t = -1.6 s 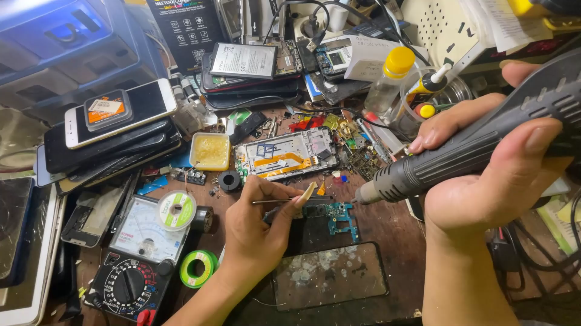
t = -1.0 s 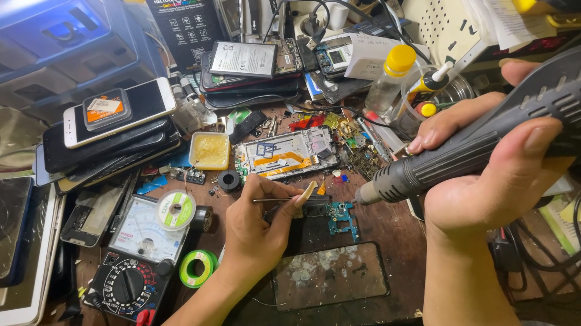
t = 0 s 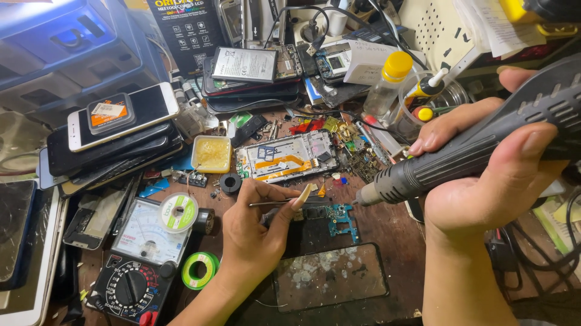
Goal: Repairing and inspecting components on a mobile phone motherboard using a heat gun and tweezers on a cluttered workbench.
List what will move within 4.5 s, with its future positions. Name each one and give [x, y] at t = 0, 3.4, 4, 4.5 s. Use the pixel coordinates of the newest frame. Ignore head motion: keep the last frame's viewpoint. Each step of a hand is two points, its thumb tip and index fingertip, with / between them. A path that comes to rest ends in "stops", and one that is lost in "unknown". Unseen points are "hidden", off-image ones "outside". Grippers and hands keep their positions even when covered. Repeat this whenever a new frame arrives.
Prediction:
right hand: [537, 129]/[501, 79] outside [574, 198]/outside [575, 203]/outside

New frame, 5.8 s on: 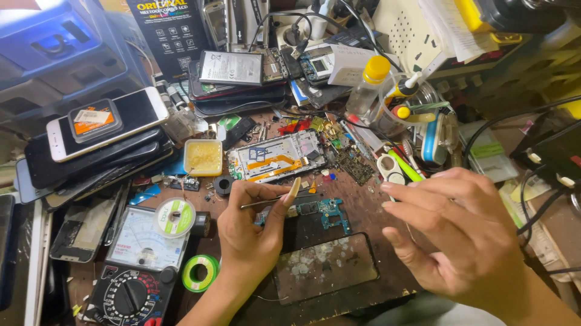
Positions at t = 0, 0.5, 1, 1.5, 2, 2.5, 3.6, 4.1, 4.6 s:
slim metal tweezers: [274, 200] [275, 204] [283, 207] [306, 220] [390, 173] [395, 185] [387, 185] [358, 190] [356, 190]
left hand: [286, 197]/[272, 197] [290, 199]/[276, 200] [295, 203]/[283, 204] [317, 214]/[314, 215] [297, 201]/[285, 190] [289, 192]/[280, 186] [293, 193]/[284, 188] stops
right hand: [385, 232]/[391, 207] [341, 191]/[340, 186] [339, 183]/[338, 181] [341, 212]/[317, 206] [372, 180]/[374, 173] [376, 192]/[385, 191] [399, 193]/[391, 182] [361, 191]/[355, 183] [359, 192]/[354, 185]

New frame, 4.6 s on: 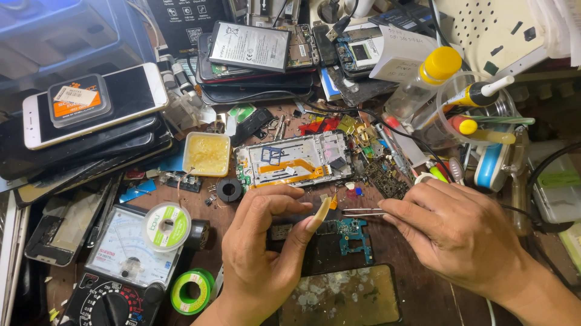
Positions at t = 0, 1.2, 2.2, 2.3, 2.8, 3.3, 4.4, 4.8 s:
slim metal tweezers: [386, 213] [408, 215] [387, 198] [386, 197] [387, 198] [384, 211] [385, 216] [383, 216]
left hand: [312, 217]/[300, 210] [321, 219]/[325, 207] [327, 223]/[329, 216] [327, 225]/[330, 216] [328, 224]/[328, 215] [315, 219]/[320, 213] [332, 233]/[324, 227] [333, 233]/[323, 227]
right hand: [389, 215]/[385, 206] [398, 219]/[394, 215] [394, 201]/[389, 194] [393, 200]/[390, 194] [394, 202]/[394, 197] [390, 213]/[387, 206] [388, 222]/[386, 212] [388, 222]/[383, 212]

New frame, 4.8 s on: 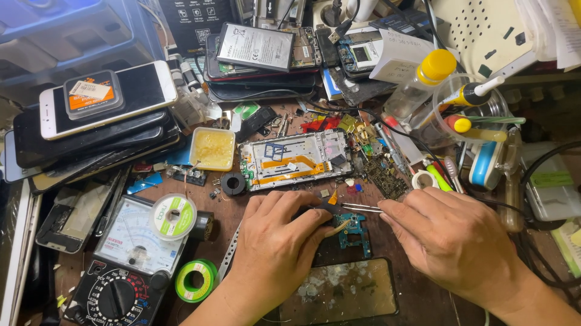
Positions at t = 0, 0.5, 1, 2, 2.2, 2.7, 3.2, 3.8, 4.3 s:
slim metal tweezers: [381, 210] [397, 216] [413, 218] [404, 219] [404, 220] [399, 222] [400, 222] [399, 222] [423, 219]
left hand: [333, 224]/[324, 219] [307, 212]/[314, 197] [337, 163]/[356, 172] [337, 191]/[355, 202] [338, 191]/[352, 203] [349, 197]/[346, 211] [338, 194]/[349, 212] [349, 200]/[344, 211] [344, 198]/[351, 214]
right hand: [386, 215]/[381, 206] [389, 220]/[385, 217] [400, 219]/[390, 215] [402, 220]/[389, 219] [402, 221]/[389, 222] [399, 223]/[388, 226] [399, 222]/[387, 226] [398, 224]/[386, 226] [412, 219]/[398, 215]

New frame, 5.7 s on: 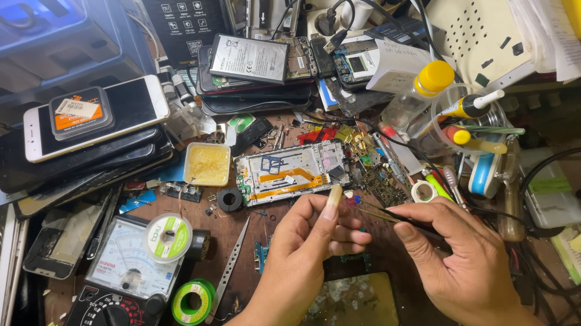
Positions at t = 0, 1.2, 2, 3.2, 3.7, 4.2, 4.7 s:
slim metal tweezers: [413, 224] [411, 238] [472, 233] [453, 218] [449, 212] stops
left hand: [333, 206]/[346, 212] [320, 202]/[345, 205] [346, 224]/[357, 196] [348, 228]/[364, 206] [345, 228]/[361, 204] stops
right hand: [401, 227]/[395, 212] [415, 245]/[405, 229] [439, 230]/[441, 219] [423, 215]/[423, 209] [421, 209]/[419, 207] [421, 212]/[417, 207] [418, 212]/[415, 210]

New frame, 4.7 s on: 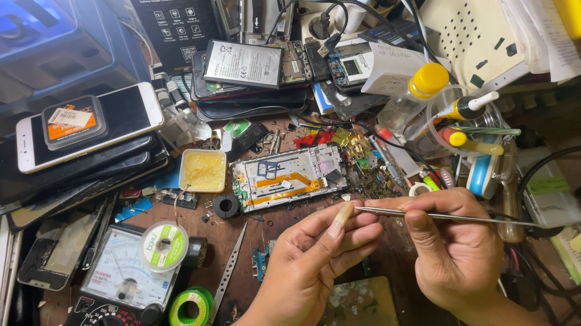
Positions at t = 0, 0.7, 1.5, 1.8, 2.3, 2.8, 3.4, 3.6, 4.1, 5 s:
slim metal tweezers: [443, 216] [446, 219] [446, 217] [450, 216] [457, 215] [454, 209] [448, 208] [452, 210] [454, 209] [443, 270]
left hand: [339, 228]/[357, 206] [340, 229]/[358, 206] [344, 226]/[361, 208] [342, 228]/[360, 207] [347, 233]/[360, 206] [347, 234]/[360, 210] [348, 231]/[360, 207] [350, 230]/[361, 208] [352, 232]/[365, 206] [330, 220]/[358, 207]
right hand: [414, 213]/[410, 211] [414, 216]/[412, 213] [416, 214]/[414, 209] [424, 215]/[420, 210] [429, 215]/[429, 206] [427, 207]/[425, 203] [424, 204]/[420, 203] [427, 207]/[424, 204] [430, 205]/[429, 205] [406, 258]/[395, 244]

